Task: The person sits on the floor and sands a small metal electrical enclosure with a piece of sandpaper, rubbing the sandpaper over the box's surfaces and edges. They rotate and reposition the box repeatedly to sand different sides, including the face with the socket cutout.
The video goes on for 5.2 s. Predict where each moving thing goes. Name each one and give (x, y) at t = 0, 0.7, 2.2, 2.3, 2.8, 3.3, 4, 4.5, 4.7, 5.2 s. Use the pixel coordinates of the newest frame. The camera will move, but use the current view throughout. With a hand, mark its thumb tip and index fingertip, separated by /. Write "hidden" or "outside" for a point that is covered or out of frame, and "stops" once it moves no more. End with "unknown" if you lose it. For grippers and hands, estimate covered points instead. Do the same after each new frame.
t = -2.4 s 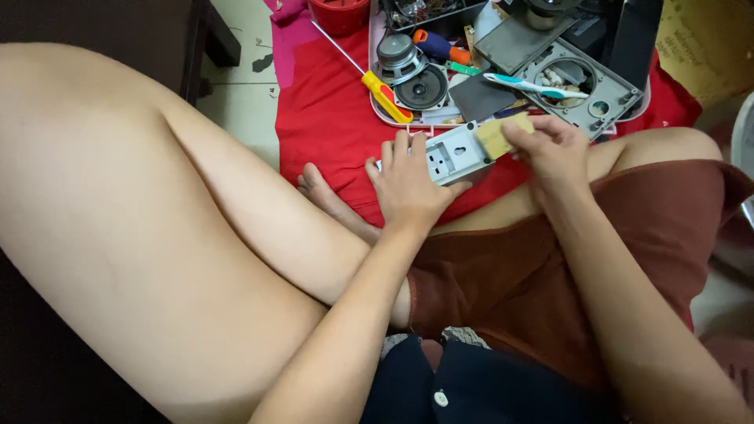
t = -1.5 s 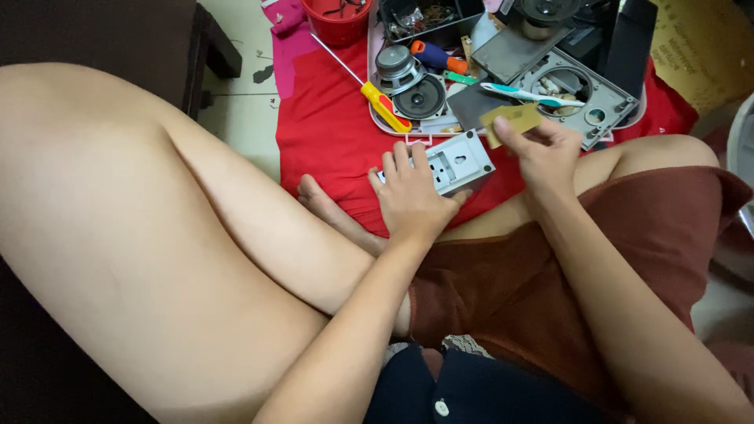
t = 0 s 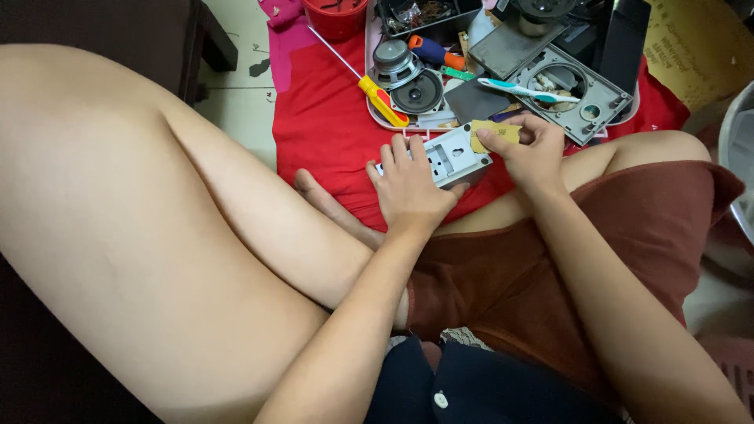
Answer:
silver-gray box enclosure: (438, 161) (439, 163) (439, 163) (440, 162) (439, 163) (437, 162) (471, 166) stops
small yellow-backed sandpaper piece: (494, 137) (496, 145) (512, 153) (511, 145) (473, 164) (489, 151) (498, 142) (446, 172) (461, 157) (490, 143)
left hand: (463, 187)/(420, 150) (464, 187)/(421, 149) (462, 188)/(422, 147) (462, 187)/(423, 149) (462, 186)/(423, 152) (456, 191)/(424, 146) (461, 211)/(420, 152) (457, 214)/(421, 162) stops
right hand: (480, 130)/(498, 124) (478, 142)/(495, 131) (513, 137)/(509, 162) (505, 140)/(504, 144) (455, 168)/(462, 145) (479, 149)/(496, 128) (496, 140)/(510, 130) (437, 171)/(447, 164) (453, 158)/(466, 148) (496, 139)/(509, 132)

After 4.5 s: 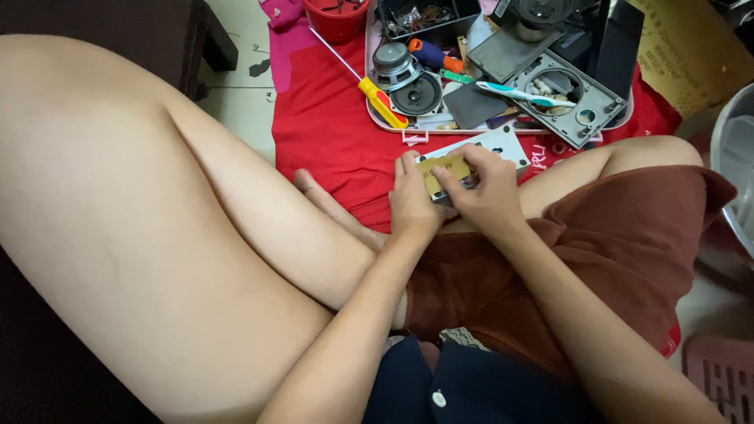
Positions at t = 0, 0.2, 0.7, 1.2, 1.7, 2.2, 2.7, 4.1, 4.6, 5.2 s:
small yellow-backed sandpaper piece: (444, 172) (458, 157) (487, 144) (473, 139) (438, 173) (452, 183) (452, 181) (527, 163) (456, 189) (460, 181)
right hand: (435, 171)/(445, 164) (451, 158)/(464, 148) (493, 141)/(506, 134) (478, 136)/(489, 132) (437, 176)/(447, 160) (450, 185)/(460, 172) (442, 191)/(461, 173) (521, 164)/(531, 167) (447, 194)/(463, 181) (444, 185)/(467, 173)

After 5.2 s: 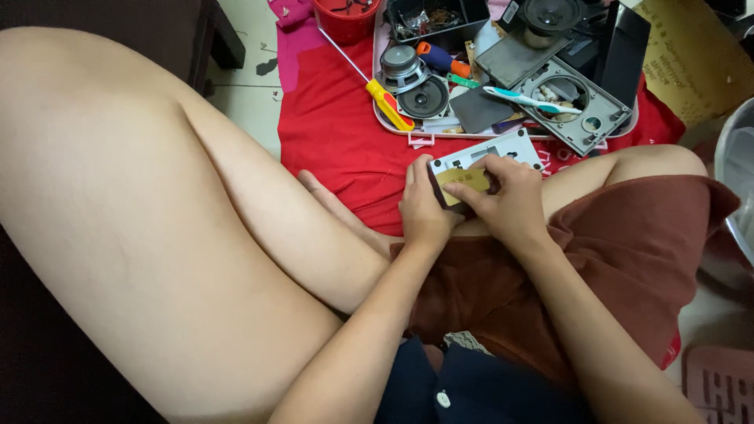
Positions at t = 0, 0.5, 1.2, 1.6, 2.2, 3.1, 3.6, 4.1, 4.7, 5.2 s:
small yellow-backed sandpaper piece: (462, 185) (510, 152) (501, 164) (504, 161) (495, 163) (498, 165) (496, 172) (495, 170) stops
right hand: (445, 189)/(469, 178) (507, 149)/(515, 136) (505, 163)/(498, 149) (510, 157)/(500, 144) (494, 159)/(492, 137) (484, 156)/(507, 161) (478, 160)/(493, 168) (474, 161)/(488, 169) (483, 162)/(483, 167) (482, 152)/(483, 159)

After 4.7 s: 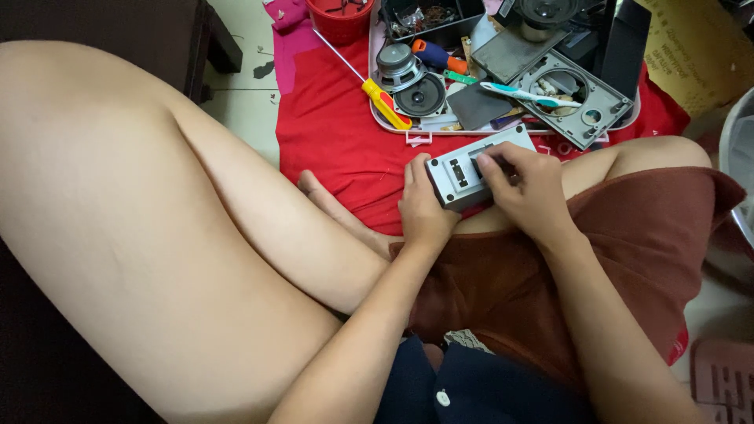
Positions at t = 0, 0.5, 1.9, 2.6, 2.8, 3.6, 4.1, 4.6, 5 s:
small yellow-backed sandpaper piece: (491, 166) (488, 163) (505, 150) (493, 156) (494, 159) (486, 160) (485, 161) (484, 160) (527, 133)
right hand: (480, 158)/(481, 163) (479, 148)/(481, 154) (514, 129)/(511, 118) (495, 171)/(501, 137) (494, 173)/(498, 141) (490, 160)/(490, 133) (487, 157)/(491, 152) (485, 155)/(487, 151) (534, 138)/(532, 116)

